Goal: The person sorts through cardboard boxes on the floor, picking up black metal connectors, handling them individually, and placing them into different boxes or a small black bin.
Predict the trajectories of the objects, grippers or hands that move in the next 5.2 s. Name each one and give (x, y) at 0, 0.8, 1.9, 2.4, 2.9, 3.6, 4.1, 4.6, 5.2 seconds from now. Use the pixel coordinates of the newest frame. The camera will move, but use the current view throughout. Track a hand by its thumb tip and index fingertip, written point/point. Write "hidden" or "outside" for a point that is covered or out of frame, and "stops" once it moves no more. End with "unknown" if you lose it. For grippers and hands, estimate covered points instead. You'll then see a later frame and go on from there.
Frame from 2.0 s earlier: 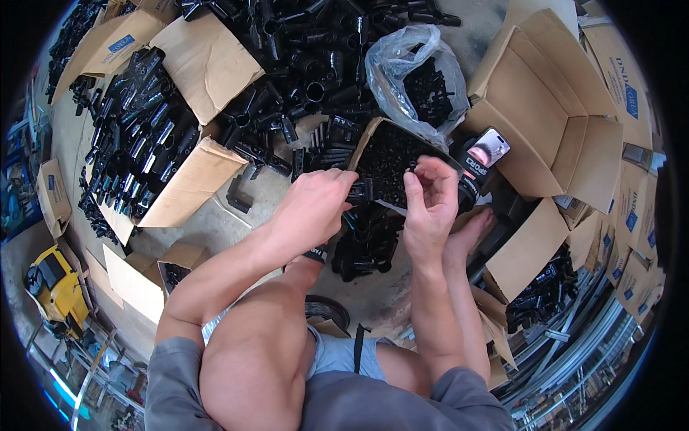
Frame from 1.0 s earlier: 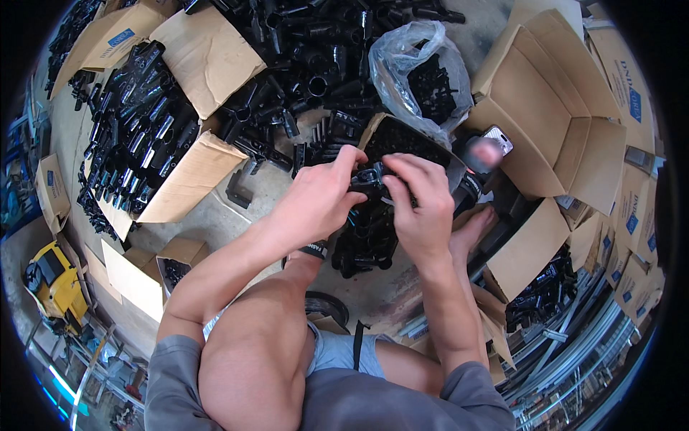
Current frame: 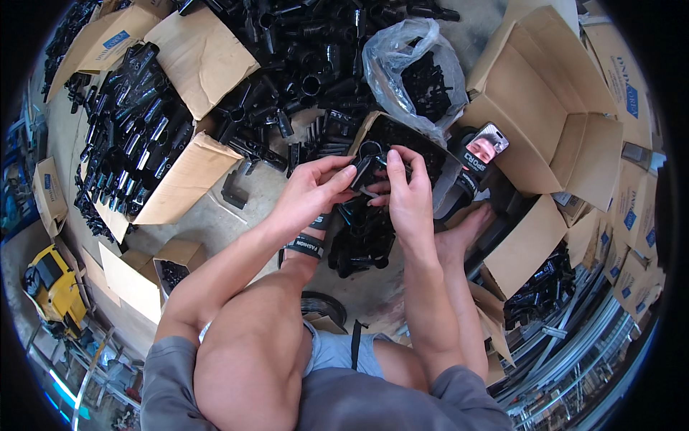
black metal pipe connector: (371, 165) (365, 169) (379, 177) (361, 186) (361, 172) (329, 148) (353, 143) (359, 136) (366, 140)
left hand: (352, 168)/(357, 160) (344, 167)/(348, 156) (360, 187)/(368, 162) (353, 203)/(350, 177) (350, 182)/(355, 184) (339, 169)/(346, 173) (354, 172)/(350, 167) (359, 166)/(347, 149) (359, 166)/(345, 147)
right hand: (389, 154)/(395, 149) (372, 156)/(364, 167) (385, 189)/(373, 175) (376, 169)/(375, 170) (374, 172)/(388, 135) (383, 183)/(392, 181) (391, 175)/(394, 174) (360, 147)/(368, 140) (367, 153)/(373, 147)

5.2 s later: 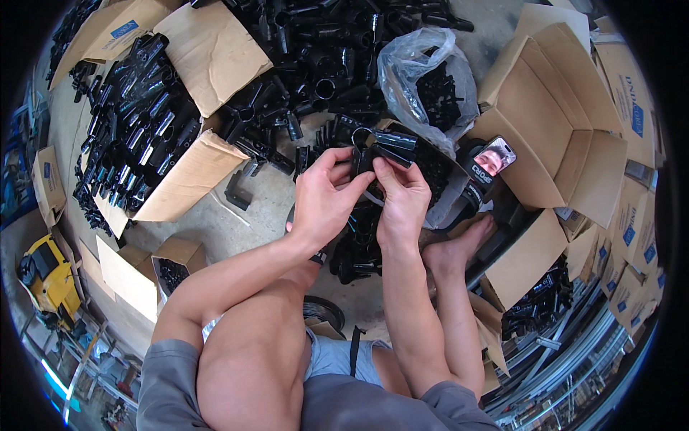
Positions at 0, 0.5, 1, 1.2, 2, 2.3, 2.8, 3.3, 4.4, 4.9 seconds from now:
black metal pipe connector: (377, 148) (372, 149) (373, 150) (377, 150) (378, 151) (380, 150) (383, 148) (383, 149) (377, 151) (410, 159)
left hand: (368, 174)/(354, 154) (364, 173)/(351, 155) (365, 173)/(353, 154) (366, 175)/(354, 156) (364, 174)/(352, 153) (365, 173)/(353, 148) (366, 172)/(356, 150) (366, 173)/(356, 153) (364, 175)/(353, 154) (390, 186)/(385, 162)
right hand: (377, 161)/(384, 155) (372, 160)/(379, 157) (374, 164)/(380, 155) (376, 165)/(382, 159) (374, 166)/(380, 161) (376, 165)/(383, 156) (380, 167)/(388, 158) (380, 163)/(385, 155) (375, 163)/(379, 155) (404, 179)/(408, 172)

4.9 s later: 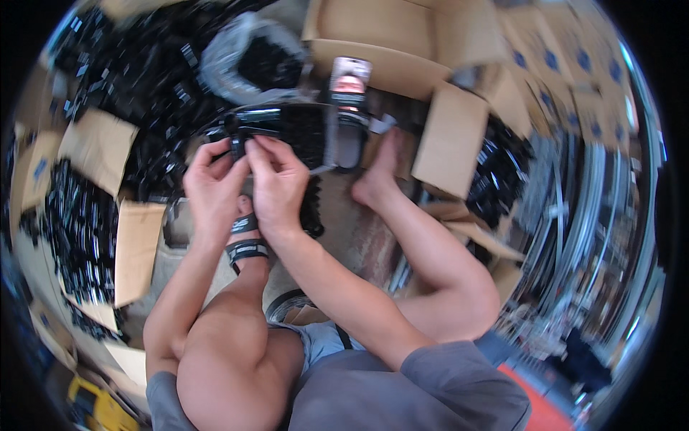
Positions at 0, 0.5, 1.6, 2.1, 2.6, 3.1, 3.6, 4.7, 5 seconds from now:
black metal pipe connector: (248, 127) (508, 227) hidden hidden hidden hidden hidden hidden hidden
black metal connector half: (172, 235) (172, 235) (172, 235) (175, 229) (196, 220) (231, 207) (249, 218) (239, 256) (235, 233)
black metal connector half: hidden hidden hidden hidden (303, 200) (305, 201) (266, 205) (246, 242) (244, 215)
left hand: (246, 157)/(234, 142) (453, 285)/(464, 239) (150, 236)/(148, 217) (184, 247)/(182, 238) (185, 209)/(201, 218) (238, 219)/(244, 195) (258, 233)/(256, 184) (249, 269)/(238, 250) (245, 249)/(234, 230)
right hand: (250, 144)/(252, 137) (494, 253)/(489, 226) (533, 295)/(534, 282) (332, 258)/(327, 245) (288, 206)/(312, 193) (300, 215)/(307, 189) (267, 217)/(269, 201) (240, 251)/(243, 241) (241, 226)/(240, 214)

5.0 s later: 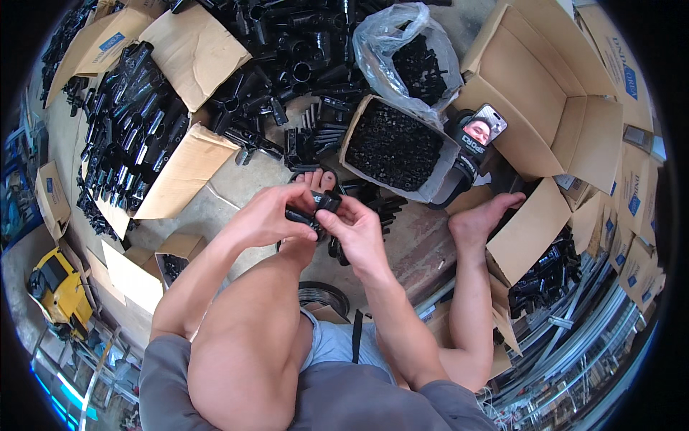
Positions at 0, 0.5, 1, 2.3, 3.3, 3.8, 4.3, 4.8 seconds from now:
black metal connector half: (307, 215) (310, 182) (300, 144) (297, 141) (313, 143) (338, 177) (326, 168) (324, 161)
black metal connector half: (325, 203) (340, 181) (324, 153) (320, 140) (333, 141) (341, 171) (329, 163) (326, 157)
left hand: (311, 238)/(307, 213) (316, 188)/(314, 160) (298, 150)/(298, 125) (286, 134)/(298, 125) (321, 163)/(307, 122) (322, 165)/(334, 155) (309, 157)/(323, 145) (303, 151)/(313, 141)
right hand: (318, 214)/(320, 198) (344, 177)/(342, 168) (427, 83)/(429, 81) (424, 82)/(425, 79) (353, 153)/(346, 148) (343, 165)/(338, 158) (338, 159)/(343, 153) (400, 130)/(406, 128)

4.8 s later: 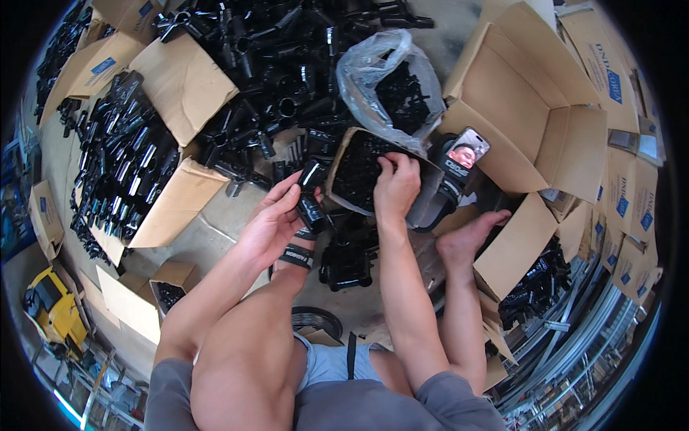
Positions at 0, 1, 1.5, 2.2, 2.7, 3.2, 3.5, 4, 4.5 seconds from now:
black metal connector half: (311, 194) (308, 188) (304, 185) (305, 185) (309, 186) (307, 182) (307, 184) (310, 182) (318, 208)
black metal connector half: (313, 190) (312, 183) (308, 181) (310, 181) (313, 181) (311, 178) (312, 180) (315, 179) (323, 211)
left hand: (291, 186)/(300, 174) (301, 192)/(300, 168) (297, 189)/(294, 165) (300, 191)/(297, 167) (302, 192)/(301, 168) (300, 188)/(298, 165) (299, 190)/(296, 166) (302, 191)/(301, 165) (316, 213)/(324, 193)
right hand: (384, 158)/(390, 156) (325, 188)/(324, 184) (318, 186)/(323, 180) (319, 187)/(319, 183) (318, 190)/(320, 188) (319, 184)/(322, 180) (318, 187)/(322, 182) (313, 205)/(313, 191) (337, 222)/(340, 213)

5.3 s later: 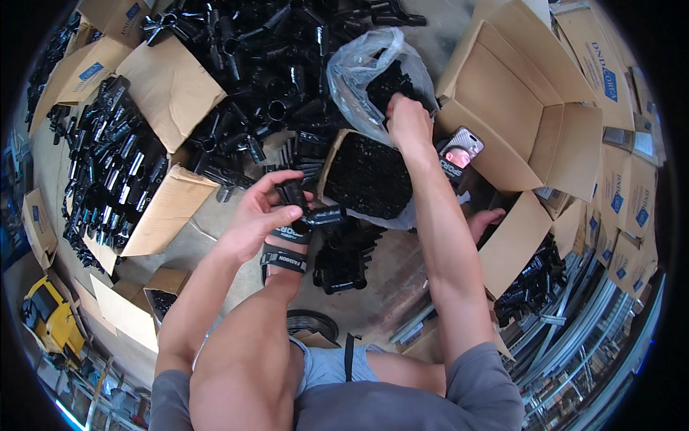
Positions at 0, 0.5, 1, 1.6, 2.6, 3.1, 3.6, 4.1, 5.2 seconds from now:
black metal connector half: (303, 209) (299, 187) (298, 193) (308, 195) (310, 207) (312, 212) (314, 198) (319, 193) (314, 189)
black metal connector half: (314, 214) (314, 184) (315, 191) (321, 193) (313, 203) (315, 208) (318, 198) (324, 192) (318, 185)
left hand: (300, 212)/(299, 175) (285, 180)/(286, 162) (291, 191)/(283, 163) (314, 217)/(304, 177) (292, 196)/(300, 185) (299, 204)/(305, 190) (297, 201)/(300, 188) (304, 190)/(308, 176) (303, 193)/(303, 173)
right hand: (399, 112)/(398, 108) (340, 211)/(343, 195) (330, 201)/(330, 196) (335, 201)/(325, 199) (366, 184)/(370, 183) (356, 186)/(364, 185) (359, 186)/(358, 180) (346, 191)/(348, 181) (322, 189)/(324, 181)

